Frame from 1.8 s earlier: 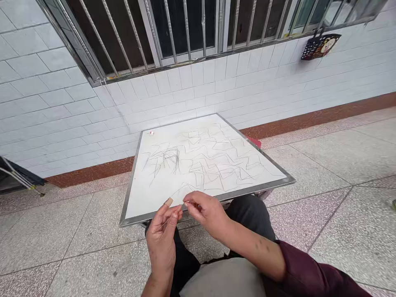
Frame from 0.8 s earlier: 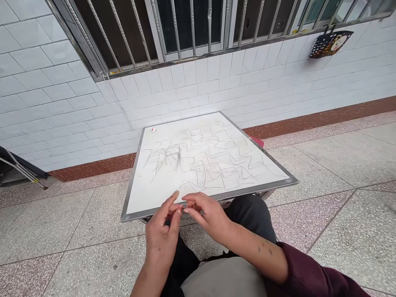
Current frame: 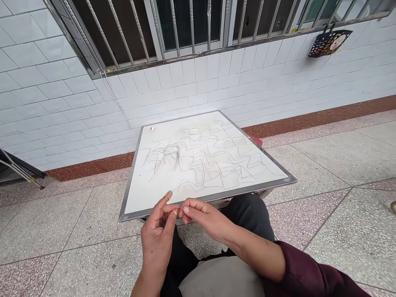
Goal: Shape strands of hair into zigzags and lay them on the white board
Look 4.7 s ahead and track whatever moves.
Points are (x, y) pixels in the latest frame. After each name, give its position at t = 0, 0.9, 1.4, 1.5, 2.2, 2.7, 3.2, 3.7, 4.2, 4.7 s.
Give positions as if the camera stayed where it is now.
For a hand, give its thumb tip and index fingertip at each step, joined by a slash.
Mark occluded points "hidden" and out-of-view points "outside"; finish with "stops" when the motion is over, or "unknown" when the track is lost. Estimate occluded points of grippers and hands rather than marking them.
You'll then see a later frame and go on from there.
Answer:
thin hair strand: (179, 210) (177, 215) (176, 213) (176, 214) (175, 214) (172, 206) (178, 212) (176, 213) (164, 220) (167, 219)
left hand: (178, 209)/(170, 194) (176, 211)/(167, 196) (174, 209)/(167, 194) (175, 210)/(168, 195) (174, 209)/(166, 194) (160, 213)/(156, 203) (176, 211)/(171, 200) (175, 210)/(165, 195) (152, 204)/(143, 191) (156, 206)/(148, 193)
right hand: (184, 208)/(182, 218) (178, 216)/(183, 221) (179, 214)/(181, 221) (179, 215)/(181, 221) (176, 213)/(178, 223) (183, 207)/(185, 216) (179, 212)/(180, 222) (178, 215)/(176, 223) (173, 232)/(177, 239) (173, 230)/(174, 231)

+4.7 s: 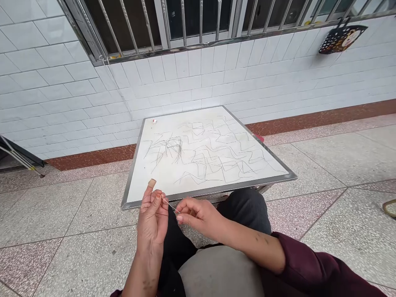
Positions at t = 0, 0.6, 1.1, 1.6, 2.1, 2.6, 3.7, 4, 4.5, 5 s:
thin hair strand: (171, 206) (178, 203) (177, 201) (175, 201) (181, 200) (181, 202) (178, 211) stops
left hand: (162, 194)/(153, 181) (175, 200)/(172, 191) (179, 202)/(175, 195) (178, 201)/(174, 193) (183, 206)/(181, 197) (183, 203)/(181, 197) (170, 198)/(168, 194) (171, 198)/(169, 196) (177, 201)/(170, 195) (179, 205)/(172, 197)
right hand: (178, 216)/(178, 217) (183, 207)/(183, 217) (183, 211)/(184, 220) (184, 211)/(184, 221) (185, 215)/(184, 224) (189, 212)/(189, 222) (182, 220)/(182, 216) (185, 214)/(180, 215) (185, 213)/(181, 215) (187, 216)/(182, 218)

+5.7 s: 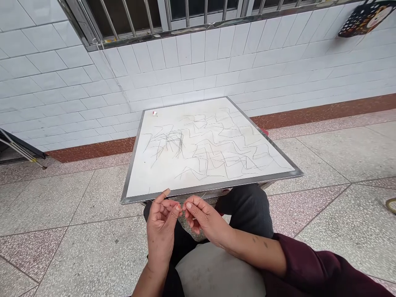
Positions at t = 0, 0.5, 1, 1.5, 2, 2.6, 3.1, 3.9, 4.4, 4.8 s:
thin hair strand: (183, 208) (183, 210) (186, 209) (184, 210) (182, 208) (183, 200) (184, 202) (182, 207) stops
left hand: (177, 204)/(168, 191) (181, 209)/(173, 192) (186, 210)/(178, 192) (188, 209)/(177, 194) (188, 209)/(176, 190) (174, 203)/(175, 188) (178, 202)/(181, 200) (183, 201)/(176, 188) (177, 197)/(171, 186) (175, 196)/(170, 186)
right hand: (187, 203)/(184, 210) (184, 211)/(187, 216) (189, 207)/(190, 213) (186, 210)/(184, 212) (183, 214)/(182, 204) (194, 210)/(194, 209) (186, 210)/(189, 209) (186, 217)/(189, 217) (187, 212)/(186, 213) (187, 213)/(185, 213)

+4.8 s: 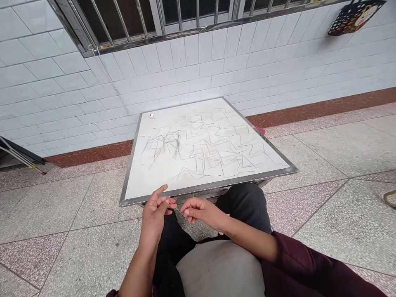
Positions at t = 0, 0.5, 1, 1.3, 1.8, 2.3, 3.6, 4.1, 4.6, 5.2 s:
thin hair strand: (179, 208) (179, 191) (180, 194) (180, 189) (183, 174) (188, 171) (183, 172) stops
thin hair strand: (155, 156) (155, 156) (155, 156) (155, 156) (155, 156) (155, 156) (153, 156) (146, 162) (129, 179) (176, 202)
left hand: (171, 197)/(167, 187) (149, 192)/(148, 186) (179, 200)/(178, 196) (180, 190)/(174, 184) (177, 176)/(174, 169) (182, 173)/(179, 164) (149, 169)/(148, 161) (145, 166)/(143, 160) (134, 178)/(127, 173) (170, 212)/(173, 203)
right hand: (183, 212)/(182, 212) (188, 200)/(187, 201) (186, 198)/(185, 199) (182, 190)/(181, 191) (192, 197)/(191, 200) (210, 204)/(209, 206) (206, 213)/(208, 215) unknown

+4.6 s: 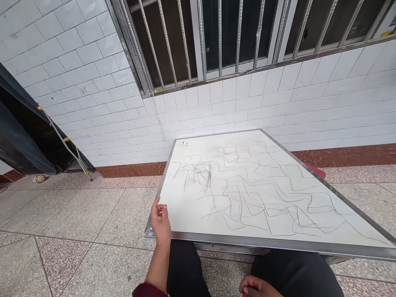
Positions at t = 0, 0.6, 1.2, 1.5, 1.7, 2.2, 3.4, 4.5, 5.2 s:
thin hair strand: (162, 206) (211, 253) (214, 256) (218, 260) (216, 261) (216, 252) (230, 259) (211, 257) (210, 261)
left hand: (166, 206)/(160, 198) (203, 264)/(207, 252) (207, 262)/(214, 255) (207, 271)/(216, 271) (202, 269)/(212, 266) (209, 256)/(211, 239) (235, 270)/(235, 261) (204, 242)/(203, 237) (207, 245)/(206, 243)
right hand: (238, 280)/(240, 286) (227, 220)/(221, 221) (223, 251)/(218, 250) (223, 250)/(221, 256) (225, 248)/(223, 255) (221, 257)/(216, 253) (225, 241)/(223, 239) (215, 266)/(211, 263) (213, 265)/(209, 270)

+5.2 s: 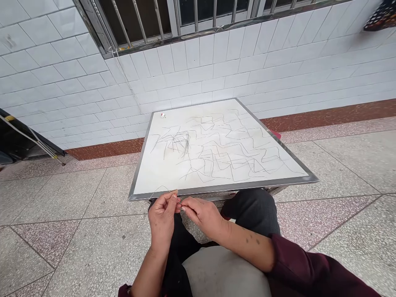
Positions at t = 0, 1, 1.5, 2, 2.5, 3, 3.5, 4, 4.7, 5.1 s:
thin hair strand: (181, 205) (188, 207) (186, 207) (188, 204) (187, 206) (185, 205) (187, 205) stops
left hand: (178, 194)/(178, 193) (185, 206)/(191, 210) (186, 203)/(185, 200) (188, 206)/(191, 202) (187, 204)/(185, 197) (192, 206)/(189, 196) (195, 207)/(191, 196) stops
right hand: (184, 208)/(181, 212) (188, 215)/(195, 220) (190, 208)/(187, 210) (191, 209)/(192, 212) (195, 198)/(195, 193) (197, 193)/(195, 193) (198, 189)/(196, 191) (210, 178)/(209, 181) (200, 193)/(195, 196) (203, 188)/(199, 187)

